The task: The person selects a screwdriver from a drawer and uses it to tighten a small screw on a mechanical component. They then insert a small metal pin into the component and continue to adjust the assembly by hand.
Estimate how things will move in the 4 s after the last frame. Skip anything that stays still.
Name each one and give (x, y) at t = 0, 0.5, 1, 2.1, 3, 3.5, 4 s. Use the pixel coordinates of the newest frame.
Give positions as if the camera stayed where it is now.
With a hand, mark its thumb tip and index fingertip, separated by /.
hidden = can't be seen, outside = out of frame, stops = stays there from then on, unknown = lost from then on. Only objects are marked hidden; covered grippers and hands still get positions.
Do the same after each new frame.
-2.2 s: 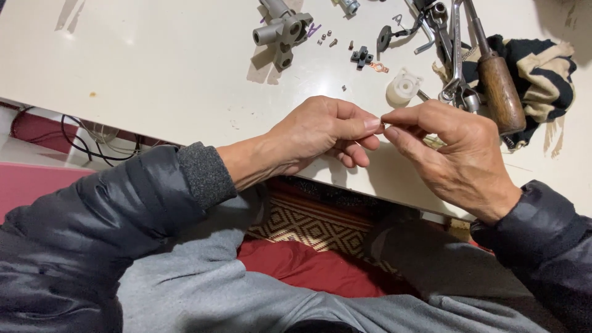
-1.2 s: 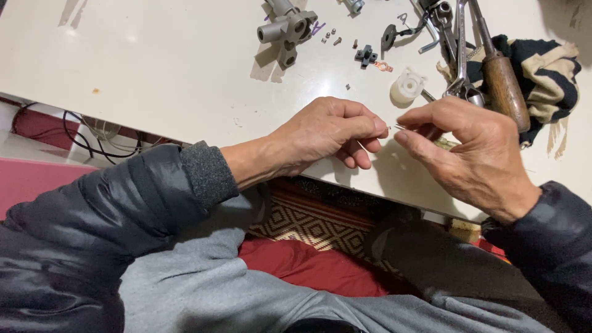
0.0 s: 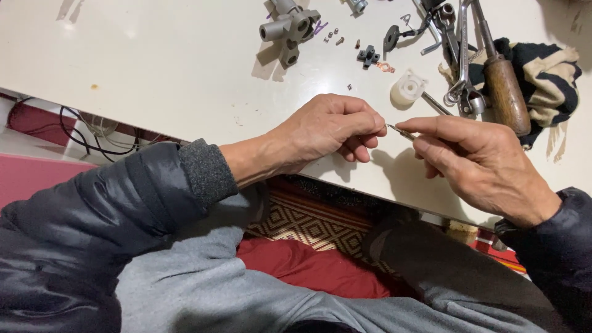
small slim screwdriver: (427, 145) (425, 148) (423, 149) (420, 153) stops
right hand: (423, 151)/(403, 131) (422, 153)/(396, 134) (421, 155)/(396, 135) (413, 159)/(391, 136) (409, 155)/(388, 132) (411, 152)/(388, 130) (413, 153)/(390, 131)

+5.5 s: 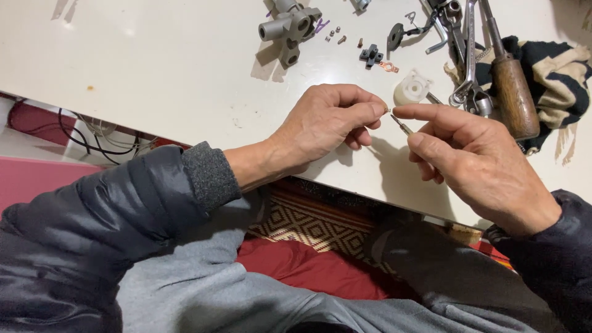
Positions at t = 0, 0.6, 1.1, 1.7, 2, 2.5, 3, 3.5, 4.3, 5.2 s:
left hand: (375, 109)/(384, 113) (377, 113)/(383, 119) (376, 117)/(380, 124) (378, 116)/(382, 130) (379, 110)/(378, 132) (375, 117)/(378, 128) (379, 117)/(382, 124) (378, 112)/(383, 118) (375, 110)/(380, 121) (377, 113)/(379, 128)
right hand: (417, 145)/(395, 113) (417, 144)/(393, 114) (416, 145)/(392, 120) (412, 147)/(390, 123) (409, 151)/(386, 121) (405, 148)/(384, 121) (408, 142)/(387, 118) stops

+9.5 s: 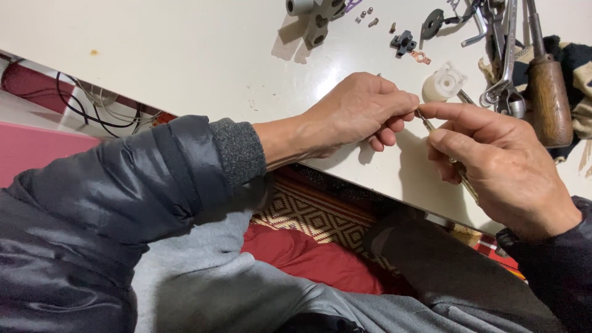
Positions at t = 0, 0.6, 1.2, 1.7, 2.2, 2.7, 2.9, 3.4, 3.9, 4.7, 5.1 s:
small slim screwdriver: (449, 155) (450, 156) (451, 153) (455, 158) (452, 157) (454, 155) (453, 153) (456, 149) (477, 124) (481, 126) (482, 126)
thin metal pin with small end fitting: (415, 111) (417, 113) (417, 111) (421, 116) (416, 127) (418, 123) (416, 118) (415, 112) (424, 114) (428, 115) (404, 134)
left hand: (412, 104)/(406, 126) (414, 106)/(407, 127) (411, 107)/(415, 116) (417, 113)/(419, 121) (407, 125)/(405, 134) (409, 121)/(410, 130) (408, 118)/(412, 125) (408, 111)/(413, 114) (414, 112)/(422, 118) (422, 110)/(423, 130) (423, 111)/(424, 129)
right hand: (441, 137)/(419, 113) (443, 137)/(418, 113) (440, 141)/(420, 116) (441, 140)/(425, 130) (436, 149)/(420, 145) (439, 147)/(423, 136) (439, 146)/(424, 134) (447, 147)/(435, 133) (435, 131)/(430, 114) (440, 129)/(435, 118) (442, 125)/(437, 120)

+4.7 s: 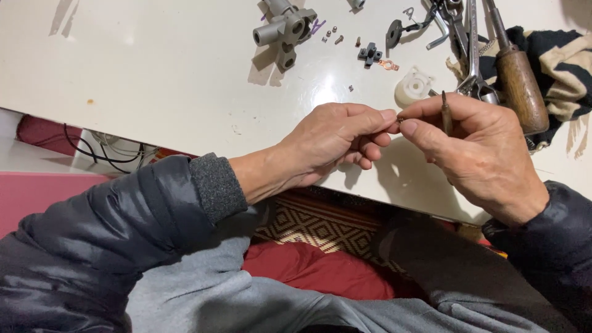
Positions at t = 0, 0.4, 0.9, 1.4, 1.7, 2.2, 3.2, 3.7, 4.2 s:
small slim screwdriver: (448, 125) (449, 124) (450, 126) (450, 128) (450, 139) (445, 150) (435, 142) stops
thin metal pin with small end fitting: (397, 120) (377, 141) (374, 142) (375, 141) (374, 139) (370, 135) (393, 125) stops
left hand: (388, 117)/(394, 134) (389, 118)/(395, 134) (390, 122)/(390, 136) (388, 124)/(394, 132) (385, 122)/(396, 126) (383, 116)/(392, 125) (385, 130)/(390, 138) (385, 134)/(389, 143) (385, 130)/(388, 142)
right hand: (410, 131)/(405, 122) (411, 128)/(407, 123) (411, 129)/(406, 123) (410, 130)/(406, 124) (433, 107)/(404, 102) (432, 114)/(411, 107) (413, 147)/(403, 130) stops

